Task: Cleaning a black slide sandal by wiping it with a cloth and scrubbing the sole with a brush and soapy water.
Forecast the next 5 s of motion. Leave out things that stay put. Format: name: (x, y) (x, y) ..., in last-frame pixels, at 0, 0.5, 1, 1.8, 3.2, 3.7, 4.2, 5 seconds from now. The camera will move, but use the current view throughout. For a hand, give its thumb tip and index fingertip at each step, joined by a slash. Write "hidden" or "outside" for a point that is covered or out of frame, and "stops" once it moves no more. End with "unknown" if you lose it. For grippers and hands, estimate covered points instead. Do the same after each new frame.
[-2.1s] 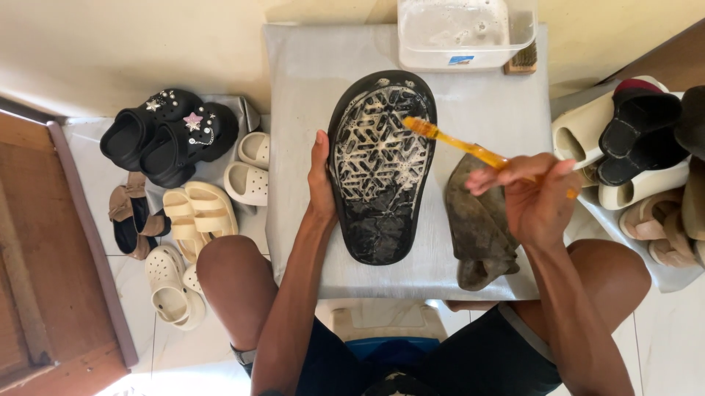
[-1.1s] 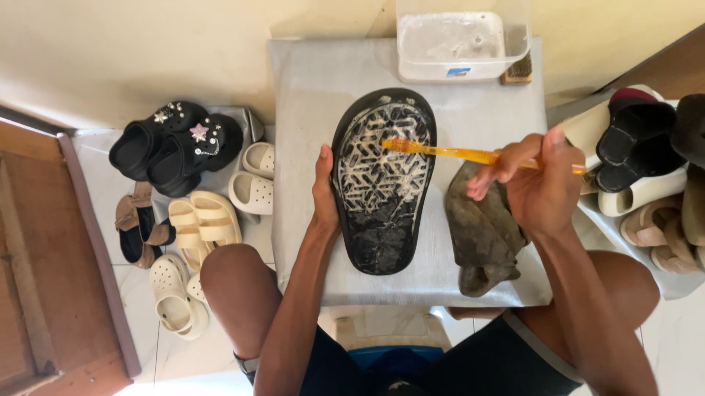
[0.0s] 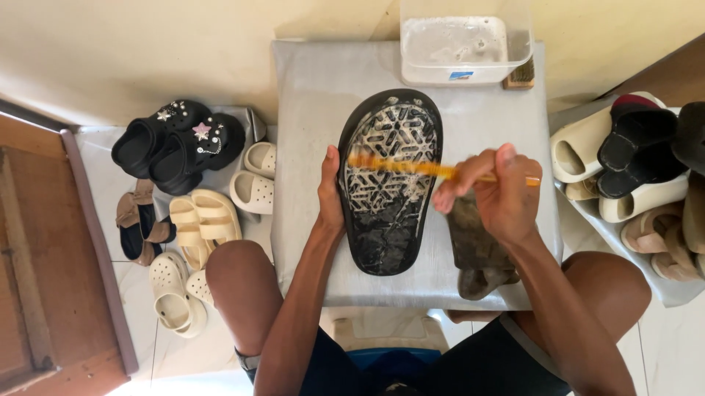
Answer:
orange toothbrush: (445, 172) (473, 157) (487, 144) (487, 167) (505, 160) (509, 154) (514, 154) (517, 169)
right hand: (515, 147)/(462, 190) (554, 145)/(488, 176) (561, 140)/(499, 174) (569, 136)/(507, 183) (592, 128)/(522, 177) (585, 129)/(530, 178) (589, 132)/(532, 183) (595, 137)/(538, 190)

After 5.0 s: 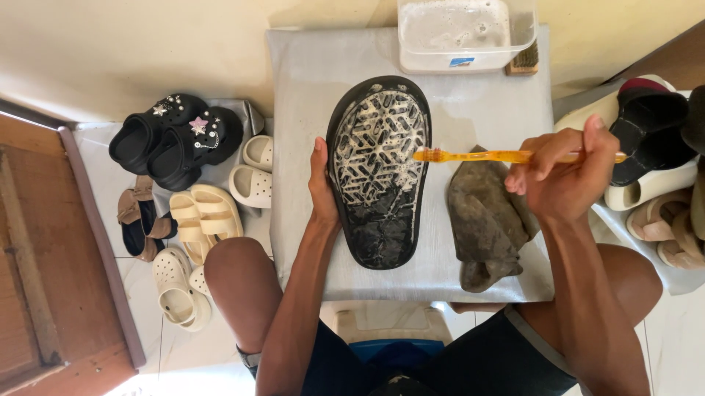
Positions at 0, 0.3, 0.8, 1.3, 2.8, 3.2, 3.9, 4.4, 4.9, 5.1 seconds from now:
orange toothbrush: (519, 157) (520, 153) (511, 151) (493, 164) (479, 185) (474, 165) (468, 178) (460, 190) (459, 202) (459, 200)
left hand: (319, 139)/(361, 126) (319, 140)/(361, 128) (317, 139)/(360, 127) (313, 136)/(349, 121) stops
right hand: (601, 121)/(541, 178) (607, 125)/(536, 170) (591, 123)/(526, 174) (569, 145)/(508, 187) (550, 156)/(495, 199) (548, 155)/(485, 188) (530, 155)/(482, 195) (518, 163)/(473, 204) (514, 165)/(473, 211) (510, 167)/(470, 213)

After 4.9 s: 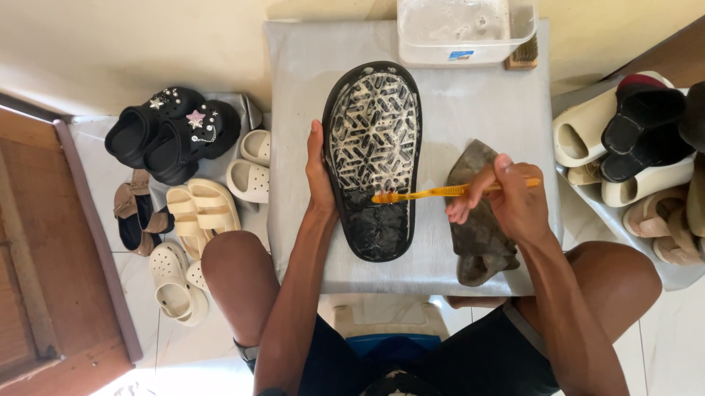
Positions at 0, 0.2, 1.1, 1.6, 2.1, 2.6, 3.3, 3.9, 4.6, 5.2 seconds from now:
orange toothbrush: (456, 190) (456, 188) (452, 191) (453, 194) (460, 180) (460, 185) (469, 185) (469, 180) (477, 174) (482, 180)
right hand: (512, 152)/(470, 199) (507, 155)/(467, 201) (502, 156)/(464, 203) (499, 159)/(462, 208) (512, 151)/(473, 201) (510, 154)/(475, 203) (523, 148)/(485, 198) (520, 150)/(480, 198) (533, 147)/(491, 195) (544, 143)/(497, 191)

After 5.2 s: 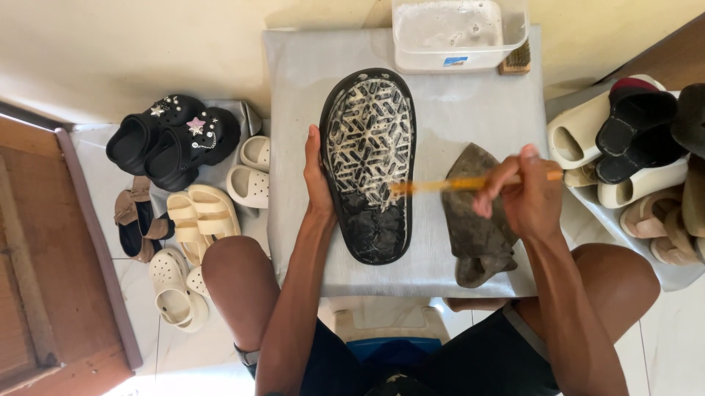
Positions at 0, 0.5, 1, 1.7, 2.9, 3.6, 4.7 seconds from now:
orange toothbrush: (476, 183) (484, 166) (481, 173) (478, 174) (461, 190) (455, 181) (454, 190)
right hand: (535, 145)/(491, 193) (546, 141)/(501, 186) (539, 142)/(495, 189) (535, 142)/(496, 190) (512, 150)/(474, 197) (505, 153)/(469, 200) (497, 158)/(468, 207)

